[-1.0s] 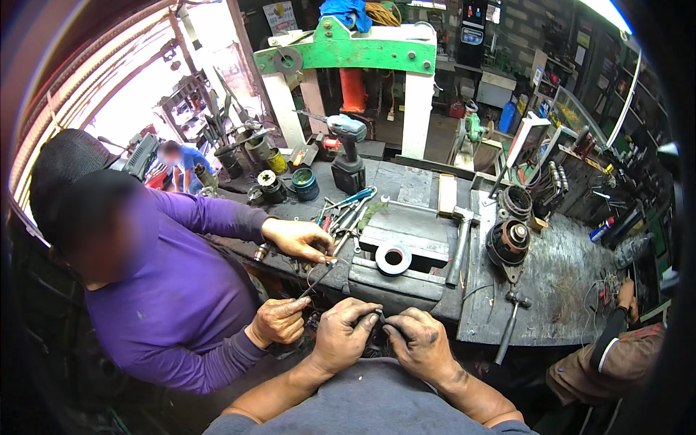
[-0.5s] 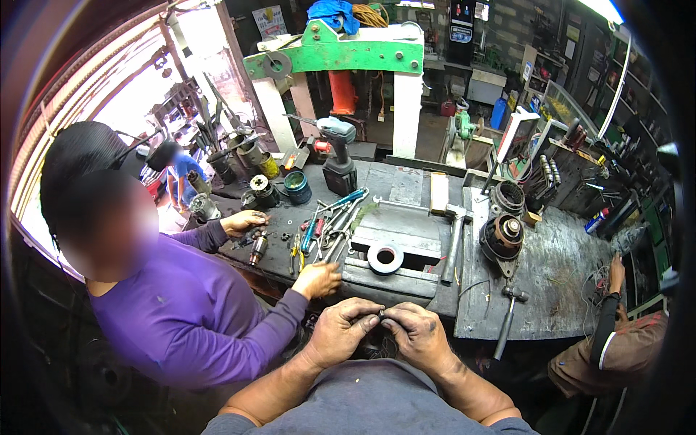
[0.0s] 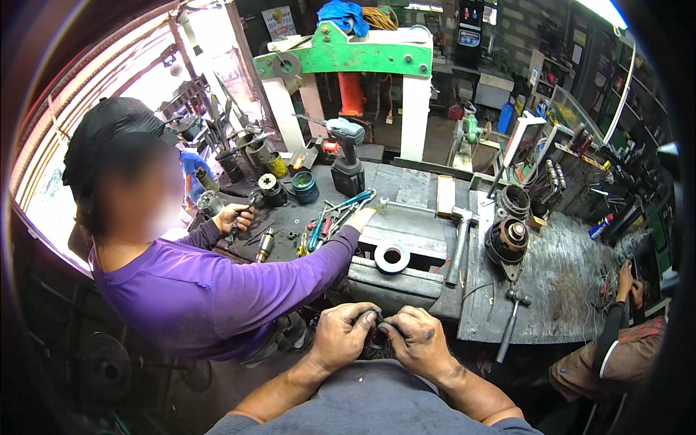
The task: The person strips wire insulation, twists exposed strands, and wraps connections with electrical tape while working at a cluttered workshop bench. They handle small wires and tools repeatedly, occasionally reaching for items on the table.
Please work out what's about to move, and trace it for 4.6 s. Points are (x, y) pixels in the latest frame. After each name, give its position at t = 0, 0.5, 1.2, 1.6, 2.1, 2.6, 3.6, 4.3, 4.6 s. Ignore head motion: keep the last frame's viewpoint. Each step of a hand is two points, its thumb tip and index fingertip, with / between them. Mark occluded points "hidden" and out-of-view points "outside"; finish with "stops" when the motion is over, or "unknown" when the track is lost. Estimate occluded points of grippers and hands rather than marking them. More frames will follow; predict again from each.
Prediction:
wire harness with socket connector: (380, 319) (385, 318) (373, 272) (366, 279) (356, 328) (351, 315) hidden (371, 330) (415, 312)
left hand: (374, 314)/(375, 307) (380, 320)/(388, 304) (370, 279)/(373, 271) (353, 267)/(356, 260) (345, 329)/(354, 321) (344, 313)/(352, 306) (358, 357)/(358, 346) (349, 326)/(344, 292) (313, 267)/(309, 262)
right hand: (384, 326)/(386, 323) (386, 322)/(386, 315) (375, 283)/(384, 286) (390, 311)/(375, 316) (420, 322)/(410, 322) (445, 317)/(442, 322) (363, 339)/(353, 339) (380, 328)/(378, 326) (412, 318)/(408, 317)

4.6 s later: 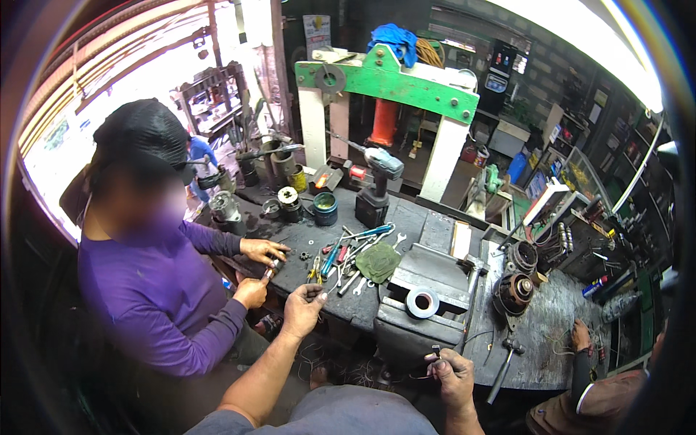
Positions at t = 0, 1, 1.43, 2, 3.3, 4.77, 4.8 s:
wire harness with socket connector: (435, 356) (413, 354) (358, 358) (379, 369) (376, 369) outside outside
small black relay with red lead: (323, 294) (309, 285) (320, 347) (336, 374) (357, 367) hidden hidden
left hand: (329, 295)/(323, 289) (307, 272)/(307, 268) (318, 358)/(318, 331) (335, 386)/(333, 358) (359, 378)/(365, 353) (98, 403)/(102, 389) (83, 413)/(85, 401)
right hand: (434, 361)/(425, 358) (412, 361)/(408, 351) (363, 364)/(358, 355) (375, 374)/(374, 362) (382, 376)/(382, 368) (392, 414)/(384, 408) (393, 413)/(386, 406)

